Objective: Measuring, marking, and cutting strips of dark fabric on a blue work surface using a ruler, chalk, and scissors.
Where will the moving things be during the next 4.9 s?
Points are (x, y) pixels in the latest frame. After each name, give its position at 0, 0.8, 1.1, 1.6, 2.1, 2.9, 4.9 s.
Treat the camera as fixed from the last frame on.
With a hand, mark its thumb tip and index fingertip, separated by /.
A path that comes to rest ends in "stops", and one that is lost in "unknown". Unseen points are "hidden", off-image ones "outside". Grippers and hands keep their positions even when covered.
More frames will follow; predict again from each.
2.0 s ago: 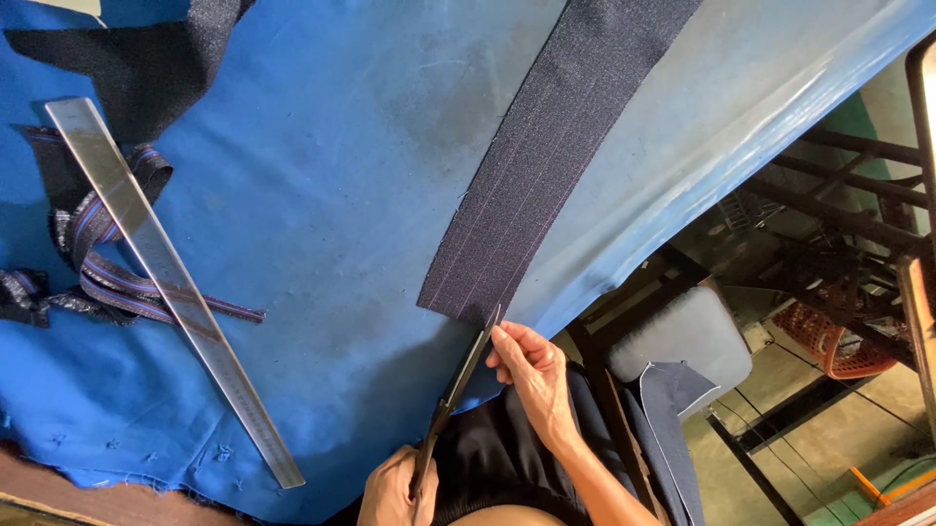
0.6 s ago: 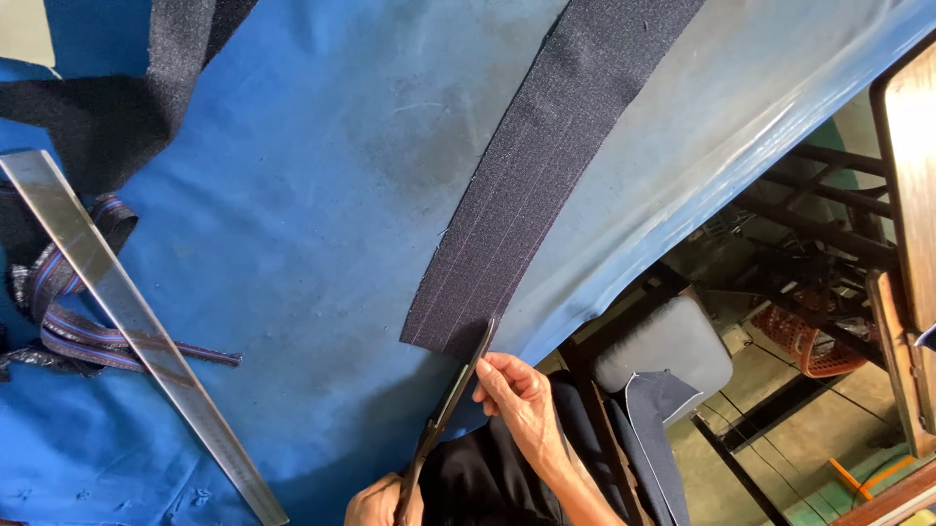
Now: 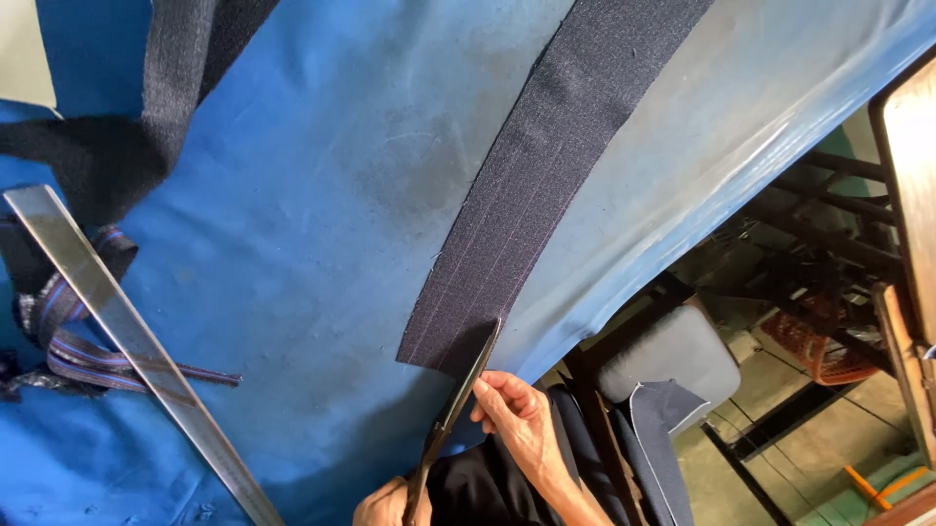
large metal tailor's scissors: (440, 428) (460, 399) (460, 395) (467, 381) (470, 370) (478, 354) hidden
wide dark fabric strip: (544, 158) (547, 152) (542, 152) (531, 161) (526, 166) (522, 166) (517, 179)
left hand: (421, 480)/(415, 508) (434, 452)/(434, 482) (434, 440)/(435, 475) (445, 417)/(444, 457) (446, 415)/(449, 443) (456, 400)/(464, 410) unknown
right hand: (478, 385)/(467, 385) (481, 386)/(472, 390) (480, 385)/(470, 390) (480, 384)/(472, 391) (480, 382)/(471, 393) (482, 380)/(472, 394) (479, 398)/(476, 408)

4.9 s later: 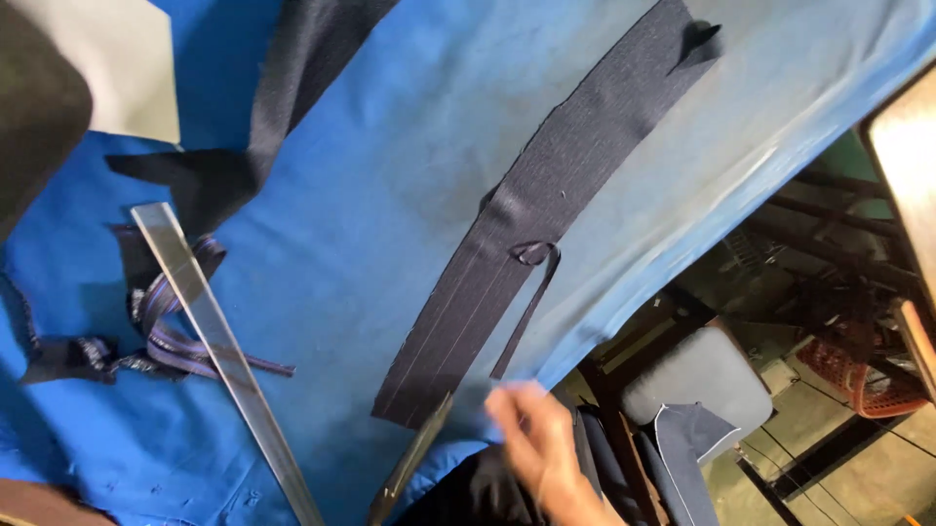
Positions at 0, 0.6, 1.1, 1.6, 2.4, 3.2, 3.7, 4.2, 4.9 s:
large metal tailor's scissors: hidden hidden (362, 491) (366, 511) (371, 496) (368, 499) (367, 499) (373, 489) (382, 474)
wide dark fabric strip: (535, 205) (535, 205) (535, 205) (535, 205) (524, 243) (519, 249) (517, 252) (515, 249) (514, 242)
thin dark fabric trimming: (529, 310) (522, 337) (509, 368) (513, 358) stops
right hand: (493, 399)/(490, 410) (513, 398)/(521, 395) (472, 475)/(471, 473) (443, 448)/(421, 446) (419, 447)/(416, 447) stops

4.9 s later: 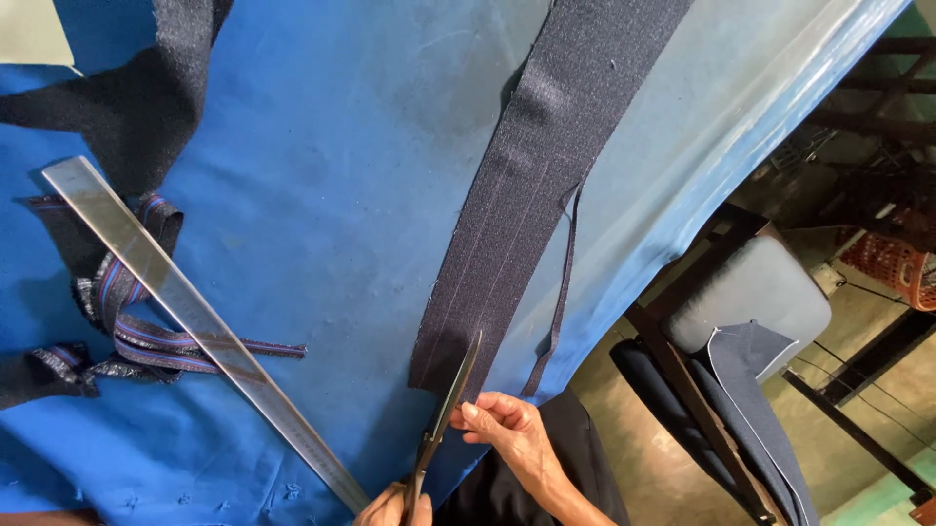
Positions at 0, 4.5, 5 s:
wide dark fabric strip: (538, 161) (552, 142) (552, 145)
right hand: (467, 408)/(464, 413) (472, 396)/(447, 398) (454, 430)/(442, 444)

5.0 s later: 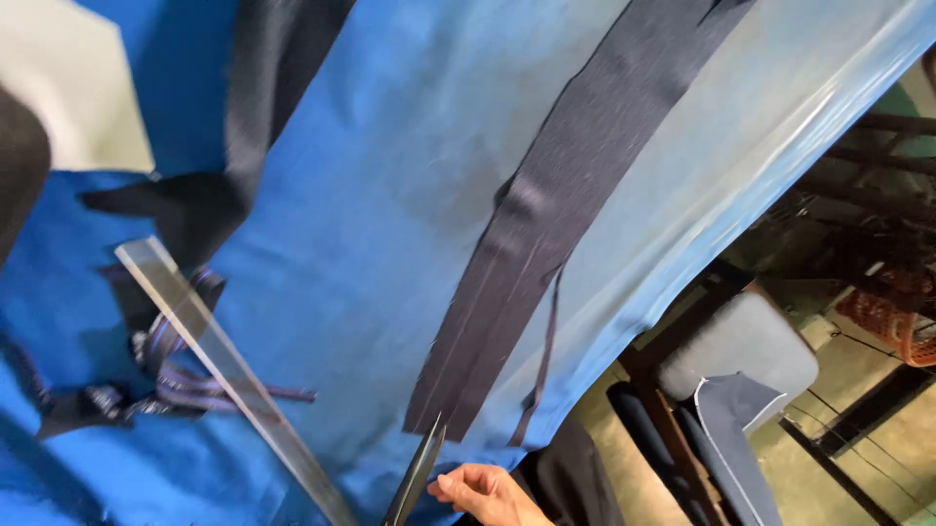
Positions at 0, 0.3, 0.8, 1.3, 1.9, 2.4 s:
wide dark fabric strip: (544, 212) (544, 212) (549, 227) (548, 235) (548, 239) (540, 241)
right hand: (442, 479)/(431, 491) (439, 471)/(423, 490) (442, 446)/(441, 440) (431, 449)/(424, 443) (432, 449)/(433, 454) (432, 451)/(434, 454)

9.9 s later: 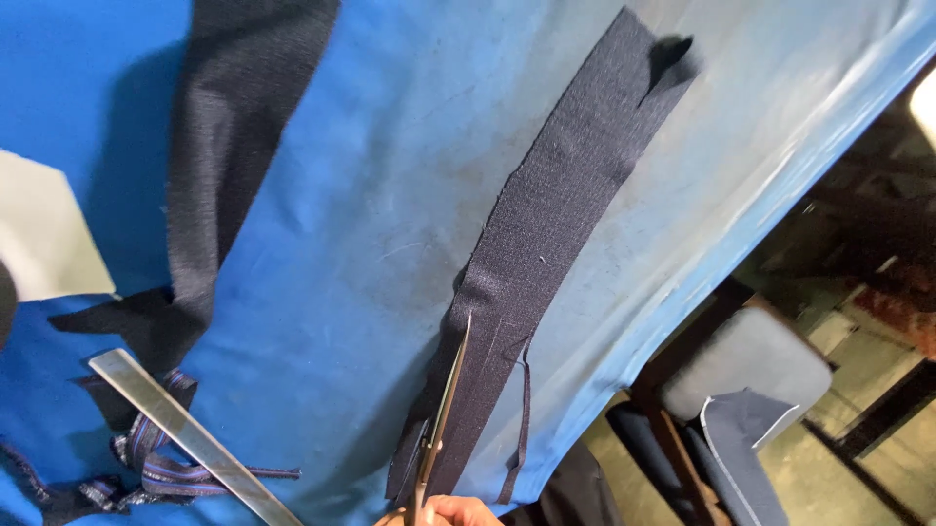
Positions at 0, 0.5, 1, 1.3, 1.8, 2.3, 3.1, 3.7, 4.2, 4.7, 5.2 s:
large metal tailor's scissors: hidden hidden (649, 409) (657, 374) (642, 314) (619, 311) (595, 463) outside outside outside (481, 495)
wide dark fabric strip: hidden (530, 253) (530, 253) (522, 251) (516, 256) (512, 261) (550, 202) stops
thin dark fabric trimming: (525, 416) (525, 416) (525, 416) (525, 416) (525, 416) (525, 416) (525, 416) (525, 416) (517, 397) outside outside
short chalk-marked dark fabric strips: hidden hidden hidden hidden hidden hidden (448, 421) (448, 421) (448, 421) (452, 422) (756, 123)

